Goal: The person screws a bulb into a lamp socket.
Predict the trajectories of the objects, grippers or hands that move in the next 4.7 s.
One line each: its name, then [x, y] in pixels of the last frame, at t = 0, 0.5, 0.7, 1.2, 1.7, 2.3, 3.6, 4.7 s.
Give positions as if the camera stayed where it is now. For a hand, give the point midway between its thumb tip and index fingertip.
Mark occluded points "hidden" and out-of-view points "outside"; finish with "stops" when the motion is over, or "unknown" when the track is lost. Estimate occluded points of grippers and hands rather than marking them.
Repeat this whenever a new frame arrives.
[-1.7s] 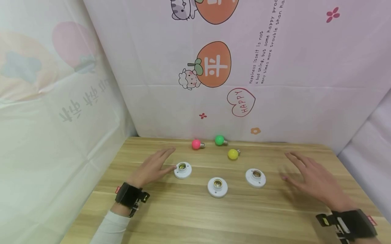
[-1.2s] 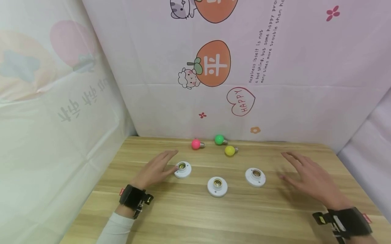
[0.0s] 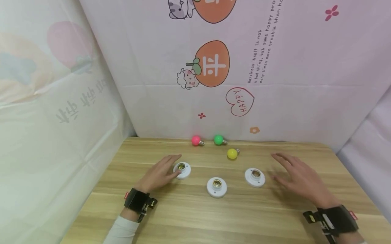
right hand: [276, 166] [268, 164] [264, 162] [256, 160] [249, 159] [243, 157] [235, 157] [235, 157]

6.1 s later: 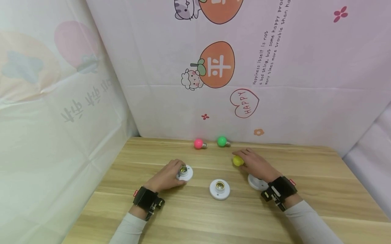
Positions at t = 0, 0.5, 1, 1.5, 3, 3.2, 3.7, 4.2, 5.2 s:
white lamp socket: [185, 172] [185, 172] [185, 172] [185, 172] [186, 172] [186, 172] [188, 171] [190, 170] [194, 169]
left hand: [190, 175] [189, 175] [191, 172] [193, 173] [193, 173] [194, 173] [196, 173] [199, 172] [203, 170]

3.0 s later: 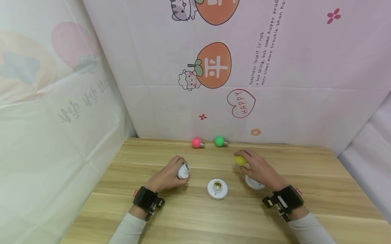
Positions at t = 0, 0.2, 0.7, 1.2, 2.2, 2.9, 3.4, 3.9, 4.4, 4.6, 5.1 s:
yellow light bulb: [241, 160] [241, 160] [239, 160] [238, 160] [233, 161] [232, 163] [231, 165] stops
white lamp socket: [183, 171] [184, 172] [185, 171] [188, 170] [192, 169] [195, 168] [199, 169] [203, 169] [206, 169] [207, 170] [210, 171]
left hand: [191, 173] [192, 173] [194, 173] [197, 172] [200, 170] [204, 170] [208, 171] [212, 171] [215, 172] [217, 172] [219, 172]
right hand: [241, 161] [242, 161] [240, 161] [239, 161] [234, 162] [233, 164] [232, 165] [231, 167] stops

